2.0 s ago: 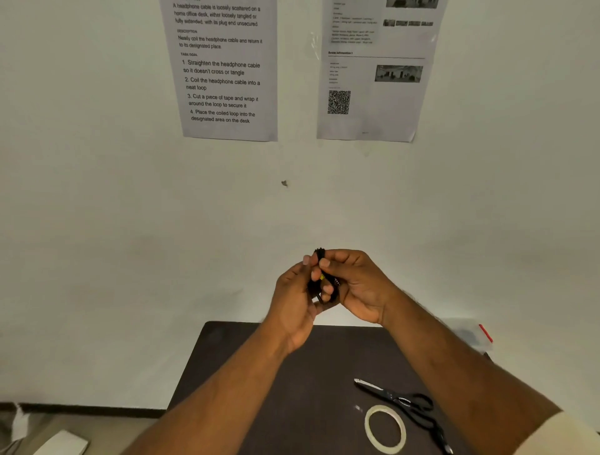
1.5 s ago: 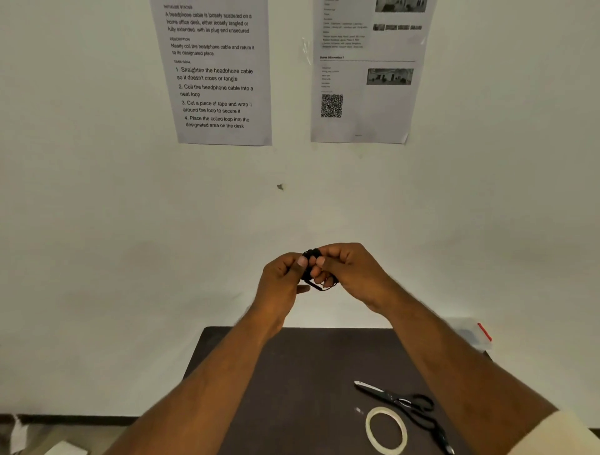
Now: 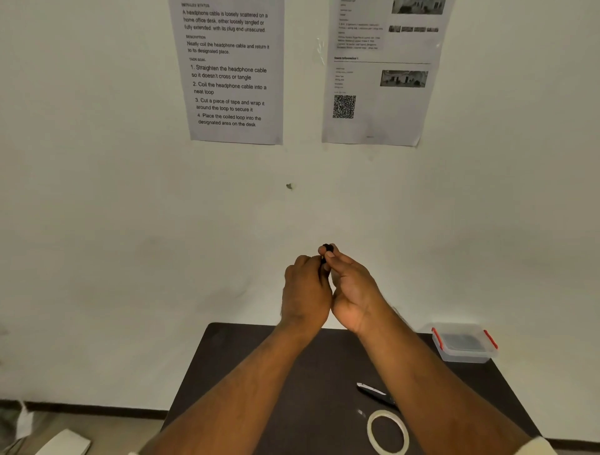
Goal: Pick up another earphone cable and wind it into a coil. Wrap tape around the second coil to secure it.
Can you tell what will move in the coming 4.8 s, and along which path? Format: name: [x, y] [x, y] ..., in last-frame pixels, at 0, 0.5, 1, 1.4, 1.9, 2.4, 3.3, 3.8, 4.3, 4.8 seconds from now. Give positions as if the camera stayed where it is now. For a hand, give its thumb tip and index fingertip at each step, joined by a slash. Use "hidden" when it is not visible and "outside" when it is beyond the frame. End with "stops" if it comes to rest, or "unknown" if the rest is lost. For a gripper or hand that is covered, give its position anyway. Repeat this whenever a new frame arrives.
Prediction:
black coiled earphone cable: [326, 260] [329, 278] [332, 292] [354, 331] [377, 361] [371, 380] [365, 384] [339, 387] [328, 393] [329, 385]
roll of clear tape: [388, 433] [388, 433] [388, 433] [388, 433] [388, 433] [388, 433] [388, 433] [388, 433] [384, 438] [343, 426]
left hand: [320, 261]/[325, 275] [314, 279]/[317, 290] [334, 289]/[330, 303] [362, 325]/[359, 337] [369, 371]/[372, 355] [368, 366]/[382, 381] [367, 373]/[379, 377] [336, 389]/[344, 396] [325, 396]/[332, 403] [325, 387]/[330, 399]
right hand: [324, 257]/[321, 247] [336, 281]/[330, 279] [341, 302]/[332, 271] [366, 325]/[362, 327] [382, 366]/[379, 359] [375, 366]/[370, 361] [368, 370]/[363, 365] [363, 387]/[361, 382] [364, 413]/[364, 415] [354, 417]/[352, 419]

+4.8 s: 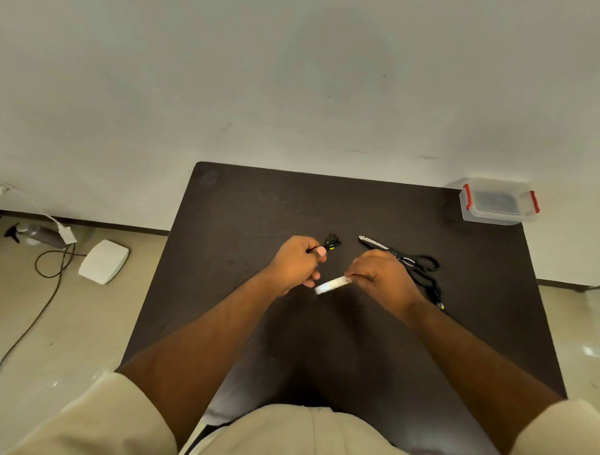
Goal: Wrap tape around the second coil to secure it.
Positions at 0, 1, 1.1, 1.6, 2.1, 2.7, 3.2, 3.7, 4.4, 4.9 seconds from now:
black coiled earphone cable: [325, 246] [315, 239] [316, 237] [307, 241] [324, 229] [318, 222] [314, 205] [314, 209] [334, 193] [323, 201]
roll of clear tape: [335, 283] [334, 289] [338, 292] [339, 275] [330, 264] [332, 263] [322, 235] [314, 245] [322, 224] [323, 250]
left hand: [320, 247]/[324, 260] [316, 245]/[315, 257] [314, 243]/[318, 257] [314, 233]/[328, 248] [327, 233]/[316, 254] [324, 223]/[319, 240] [308, 206]/[323, 208] [308, 212]/[321, 214] [315, 193]/[325, 182] [323, 207]/[322, 203]
right hand: [349, 278]/[346, 278] [323, 259]/[312, 255] [321, 257]/[313, 253] [327, 238]/[316, 236] [323, 237]/[325, 224] [320, 226]/[314, 225] [327, 208]/[321, 208] [322, 209]/[305, 212] [334, 186]/[329, 189] [318, 209]/[320, 203]

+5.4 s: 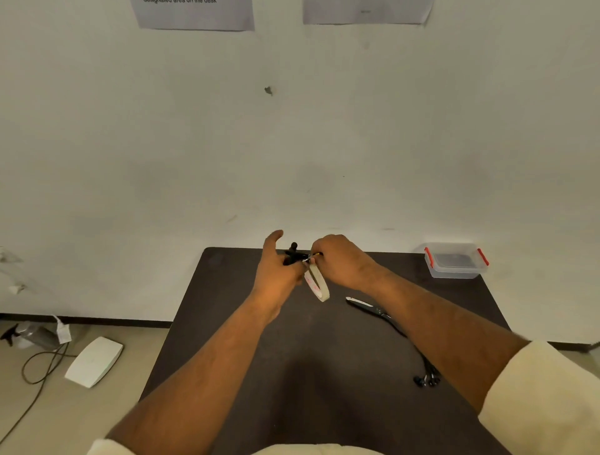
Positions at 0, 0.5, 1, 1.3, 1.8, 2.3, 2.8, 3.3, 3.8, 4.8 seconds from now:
black coiled earphone cable: [302, 255] [303, 252] [301, 264] [302, 267] [300, 266] [292, 257] [290, 250] [288, 249] [292, 263] [283, 256]
roll of clear tape: [316, 280] [307, 284] [303, 293] [299, 289] [291, 291] [295, 298] [299, 283] [287, 278] [281, 308] [279, 307]
left hand: [305, 267]/[283, 230] [313, 270]/[292, 253] [304, 275]/[303, 264] [304, 278]/[292, 249] [303, 271]/[298, 261] [301, 262]/[281, 253] [301, 255]/[277, 236] [299, 256]/[278, 229] [294, 270]/[292, 270] [286, 260]/[285, 266]
right hand: [319, 254]/[317, 262] [312, 249]/[311, 257] [305, 267]/[301, 271] [306, 271]/[305, 277] [303, 258]/[306, 280] [298, 269]/[295, 254] [306, 256]/[306, 257] [302, 250]/[292, 251] [297, 263]/[294, 267] [295, 272]/[293, 259]

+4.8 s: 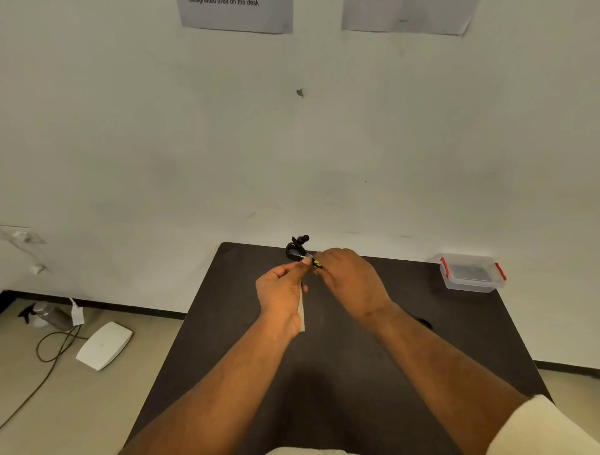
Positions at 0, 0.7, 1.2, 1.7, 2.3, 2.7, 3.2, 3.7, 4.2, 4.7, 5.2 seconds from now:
black coiled earphone cable: [307, 255] [316, 256] [358, 275] [378, 303] [362, 313] [364, 317] [367, 316] [358, 305] [355, 300] [356, 303] [364, 308]
roll of clear tape: [300, 305] [299, 297] [332, 310] [344, 349] [333, 358] [332, 360] [334, 361] [320, 350] [317, 349] [318, 354] [320, 356]
black-handled scissors: [420, 323] [420, 323] [420, 323] [420, 323] [420, 323] [399, 307] [395, 306] [390, 323] [391, 325] [387, 329] [385, 328]
left hand: [309, 260]/[307, 265] [312, 266]/[317, 264] [346, 289]/[351, 289] [359, 324]/[363, 325] [350, 338]/[350, 343] [348, 339]/[348, 344] [346, 337]/[349, 342] [331, 325]/[334, 330] [331, 324]/[333, 325] [335, 332]/[332, 328] [342, 334]/[332, 327]
right hand: [317, 272]/[316, 259] [319, 265]/[310, 267] [356, 286]/[351, 289] [368, 316]/[364, 317] [357, 328]/[355, 330] [409, 321]/[408, 320] [400, 321]/[401, 324] [391, 334]/[394, 360] [391, 332]/[396, 359] [387, 337]/[394, 362] [387, 335]/[395, 355]

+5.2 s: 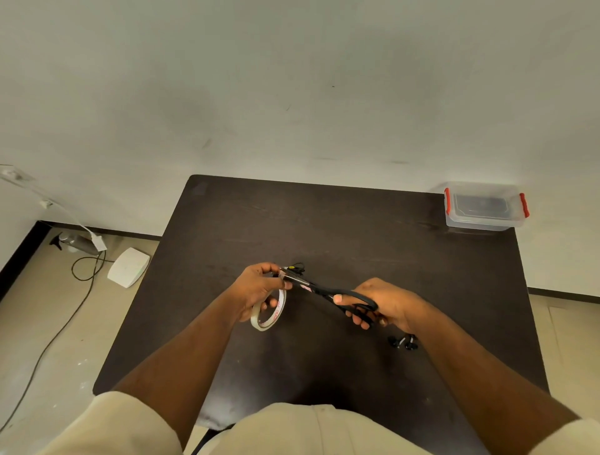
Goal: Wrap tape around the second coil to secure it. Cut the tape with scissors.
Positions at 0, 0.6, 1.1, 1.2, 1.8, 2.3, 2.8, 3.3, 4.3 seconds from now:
black coiled earphone cable: [294, 270] [294, 265] [298, 268] [293, 277] [293, 277] [293, 277] [293, 277] [298, 272] [393, 249]
roll of clear tape: [268, 308] [274, 311] [276, 312] [274, 309] [286, 305] [343, 286] [373, 269] stops
black-handled scissors: [324, 292] [324, 292] [324, 293] [323, 291] [338, 268] [340, 273] stops
left hand: [292, 287]/[285, 277] [298, 294]/[292, 270] [299, 294]/[294, 266] [298, 289]/[287, 263] [295, 269]/[288, 259] [336, 251]/[334, 248] [289, 282]/[279, 274] [299, 275]/[290, 286] [376, 243]/[378, 249]
right hand: [334, 296]/[345, 314] [330, 298]/[342, 313] [330, 303]/[344, 313] [329, 303]/[341, 311] [341, 286]/[352, 287] [354, 276]/[349, 269] [386, 265]/[387, 262] [402, 270]/[407, 270] [378, 253]/[380, 255]

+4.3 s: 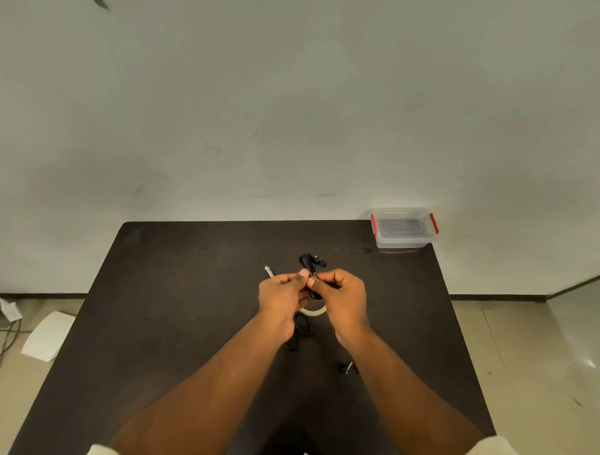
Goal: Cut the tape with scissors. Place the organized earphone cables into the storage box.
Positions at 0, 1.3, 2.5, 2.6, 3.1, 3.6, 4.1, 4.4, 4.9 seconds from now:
black coiled earphone cable: [313, 275] [333, 317] [345, 343] stops
clear plastic box with red latches: [403, 230] [403, 230] [402, 225] [399, 226] [330, 291] [261, 410] [257, 413] [257, 408] [257, 408]
clear plastic lid: [404, 223] [404, 223] [402, 222] [400, 223] [331, 289] [260, 408] [256, 411] [250, 406] [342, 419]
left hand: [308, 272]/[311, 277] [340, 316]/[329, 320] [383, 221]/[375, 224] [379, 229]/[373, 227] [295, 297]/[297, 283] [215, 420]/[218, 409] [218, 409]/[225, 404] [215, 405]/[222, 388] [291, 437]/[301, 411]
right hand: [310, 280]/[312, 282] [351, 333]/[363, 339] [418, 224]/[431, 210] [413, 228]/[423, 216] [370, 282]/[366, 279] [310, 401]/[306, 395] [307, 418]/[295, 408] [302, 400]/[293, 406] [382, 436]/[395, 414]

